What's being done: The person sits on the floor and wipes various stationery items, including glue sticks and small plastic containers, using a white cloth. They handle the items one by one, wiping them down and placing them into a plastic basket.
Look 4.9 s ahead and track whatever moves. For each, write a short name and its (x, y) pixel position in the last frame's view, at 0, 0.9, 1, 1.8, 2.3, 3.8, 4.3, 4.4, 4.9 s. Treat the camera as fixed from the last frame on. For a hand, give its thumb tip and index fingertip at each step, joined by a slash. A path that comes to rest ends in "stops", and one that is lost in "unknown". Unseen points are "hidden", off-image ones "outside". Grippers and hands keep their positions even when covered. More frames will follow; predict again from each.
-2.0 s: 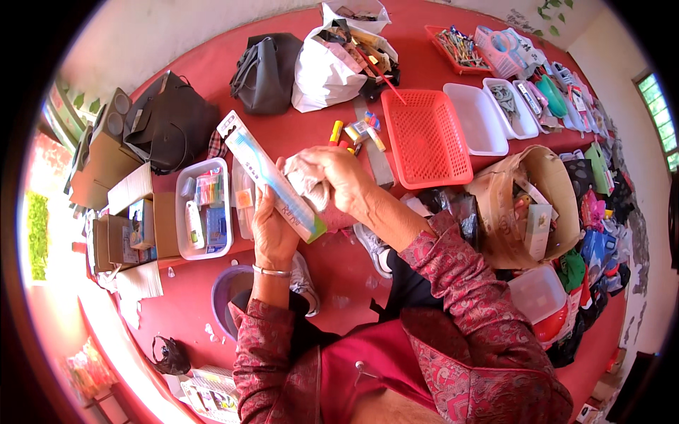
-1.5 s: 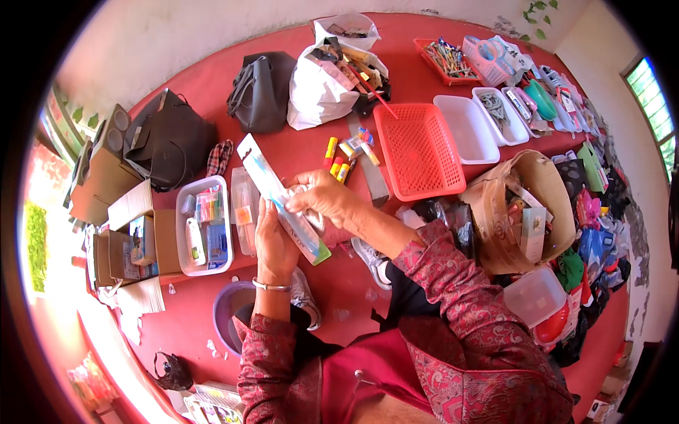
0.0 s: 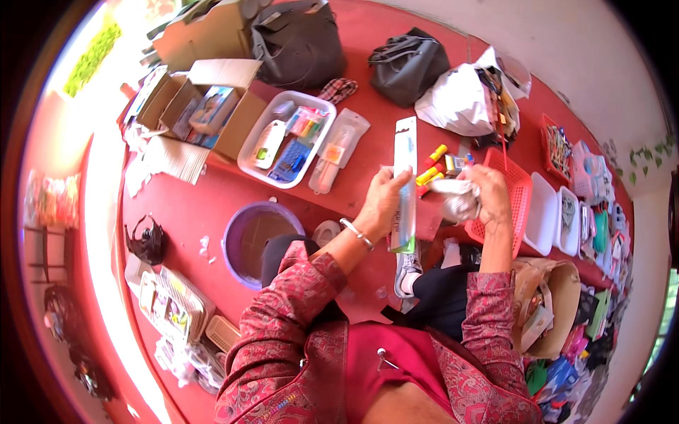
packaged blue toothbrush: (404, 184) (436, 162) (436, 161) (439, 212) (420, 229) (384, 261) (204, 284) (197, 300) (179, 361)
white cloth: (457, 199) (450, 201) (450, 201) (476, 194) (442, 235) (430, 216) (455, 208) stops
left hand: (407, 166)/(411, 174) (421, 189)/(428, 194) (419, 191)/(428, 195) (413, 238)/(414, 244) (407, 253)/(408, 255) (352, 278)/(350, 277) (220, 321)/(228, 313) (217, 329)/(222, 323) (198, 375)/(202, 371)
right hand: (466, 168)/(461, 175) (446, 169)/(444, 174) (446, 168)/(443, 172) (481, 157)/(465, 147) (450, 205)/(425, 192) (450, 177)/(434, 181) (463, 176)/(452, 171) (460, 176)/(450, 173) (452, 175)/(441, 173)

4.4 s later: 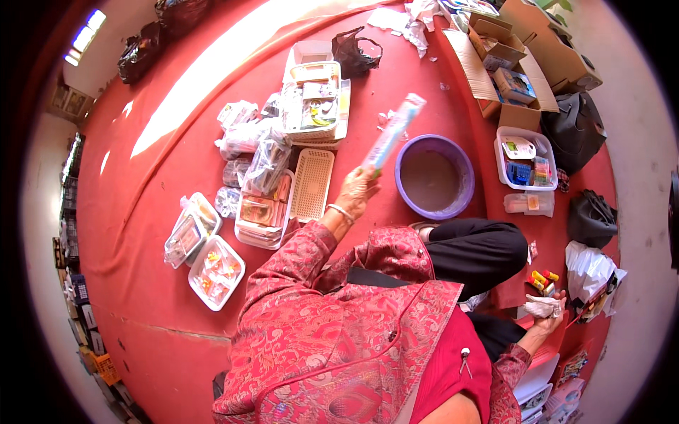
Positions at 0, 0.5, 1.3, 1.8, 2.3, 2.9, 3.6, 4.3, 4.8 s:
packaged blue toothbrush: (393, 134) (279, 129) (444, 126) (528, 146) (525, 152) (520, 150) (526, 151) stops
white cloth: (543, 307) (542, 304) (531, 319) (523, 328) (533, 325) (535, 320) stops
left hand: (371, 165)/(374, 167) (274, 158)/(279, 161) (394, 138)/(398, 142) (502, 141)/(501, 147) (508, 148)/(502, 153) (500, 146)/(489, 152) (508, 154)/(507, 143) (507, 159)/(510, 148) (511, 156)/(516, 145)
right hand: (565, 298)/(563, 291) (563, 293)/(560, 285) (556, 313)/(555, 307) (547, 321)/(545, 318) (551, 316)/(547, 312) (553, 310)/(548, 307) (550, 306)/(544, 304) stops

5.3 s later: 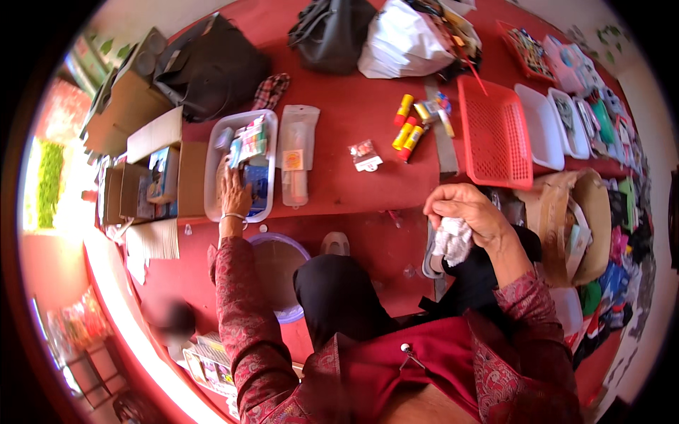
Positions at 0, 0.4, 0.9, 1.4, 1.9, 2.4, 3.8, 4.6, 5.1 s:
packaged blue toothbrush: (236, 152) (231, 171) stops
white cloth: (452, 240) (446, 258) (417, 248) (404, 189) (423, 157) (486, 198) (508, 153) (406, 135) (467, 184)
small clear packet with white header card: (365, 156) (365, 156) (365, 156) (363, 154) (403, 109) (440, 156) (436, 153) (425, 136) (426, 166)
left hand: (246, 184)/(236, 165) (245, 157)/(227, 126) (358, 145)/(318, 125) (309, 152)/(301, 141) (342, 144)/(337, 131) (418, 155)/(424, 151) (393, 145)/(426, 136) (386, 154)/(411, 140) (378, 147)/(411, 139)
right hand: (437, 205)/(430, 213) (417, 228)/(411, 237) (396, 222)/(400, 224) (373, 167)/(372, 154) (404, 112)/(403, 117) (466, 150)/(457, 152) (513, 93)/(501, 106) (390, 180)/(393, 174) (444, 168)/(430, 127)

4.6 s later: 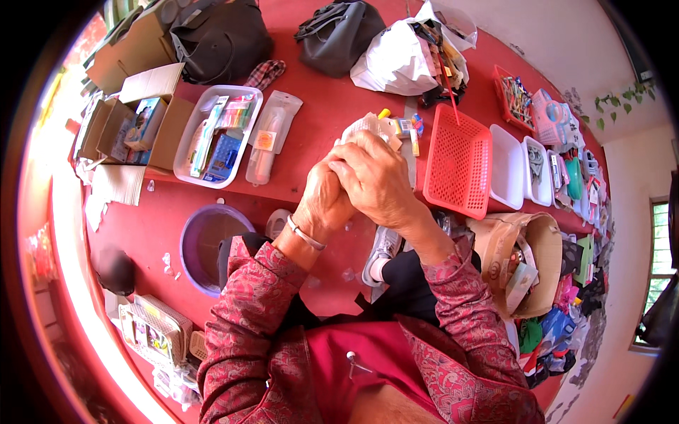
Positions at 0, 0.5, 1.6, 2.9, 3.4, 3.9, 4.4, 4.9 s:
white cloth: (363, 129) (408, 182) (373, 172) (385, 143) (401, 200) (402, 179) (408, 199) (363, 159)
small clear packet with white header card: (380, 135) (374, 158) hidden (358, 179) (350, 136) (370, 140) (360, 181) (359, 177)
left hand: (343, 144)/(368, 137) (338, 137)/(368, 136) (352, 150)/(371, 148) (345, 161)/(361, 160) (321, 141)/(340, 132) (332, 160)/(351, 130) (350, 154)/(366, 161) (342, 150)/(370, 152)
right hand: (340, 165)/(344, 159) (391, 165)/(385, 126) (390, 134)/(395, 139) (400, 122)/(406, 119) (375, 168)/(379, 151) (401, 126)/(388, 124) (384, 148)/(387, 168) (362, 142)/(370, 139)

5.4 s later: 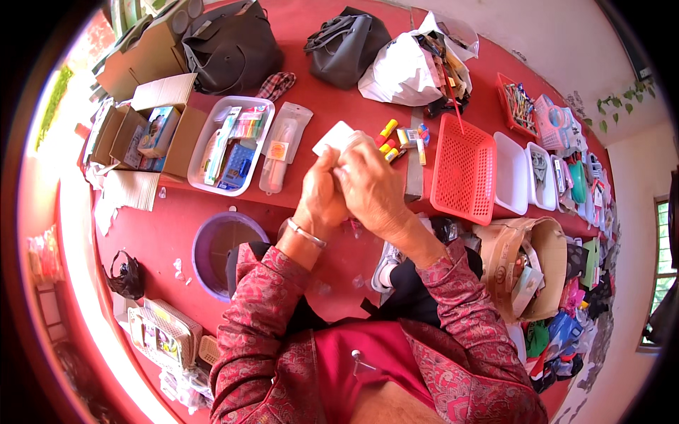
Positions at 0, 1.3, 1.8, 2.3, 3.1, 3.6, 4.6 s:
white cloth: (342, 170) (423, 154) (388, 191) (336, 129) hidden hidden (455, 179)
small clear packet with white header card: (337, 145) (352, 158) (355, 158) (313, 97) hidden hidden hidden
left hand: (328, 146)/(355, 143) (327, 145)/(358, 147) (337, 144)/(356, 143) (354, 175)/(348, 156) (361, 240)/(362, 221) (361, 238)/(364, 219) (349, 224)/(341, 223)
right hand: (342, 168)/(347, 160) (426, 130)/(428, 122) (366, 160)/(358, 159) (323, 96)/(320, 102) (251, 100)/(255, 95) (254, 117)/(245, 111) (462, 142)/(456, 154)

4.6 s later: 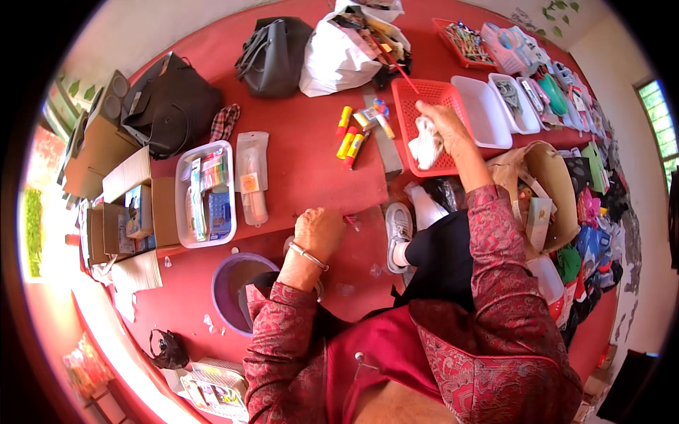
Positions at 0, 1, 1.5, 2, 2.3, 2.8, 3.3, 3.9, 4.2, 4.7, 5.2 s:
white cloth: (426, 143) (350, 181) (328, 195) (326, 189) (328, 180) (361, 207) (331, 147) (326, 164) (361, 197) (379, 179) (353, 202)
yellow and red glue stick: (353, 149) (345, 146) (320, 160) (309, 154) (303, 145) (314, 169) (319, 173) (323, 177) (296, 167) (340, 176) (307, 156)
left hand: (339, 226)/(332, 228) (366, 254)/(360, 241) (366, 251)/(359, 242) (363, 249)/(359, 247) (361, 244)/(357, 245) (298, 154)/(330, 155) (339, 185)/(336, 170) (315, 166)/(334, 158) (279, 159)/(299, 143) (314, 154)/(343, 157) (285, 155)/(297, 147)
right hand: (419, 104)/(418, 118) (336, 159)/(343, 157) (319, 173)/(325, 179) (312, 169)/(310, 172) (311, 158)/(307, 159) (335, 177)/(321, 176) (316, 176)/(318, 171) (320, 156)/(326, 154) (340, 156)/(340, 159) (353, 146)/(347, 149) (338, 167)/(336, 157)

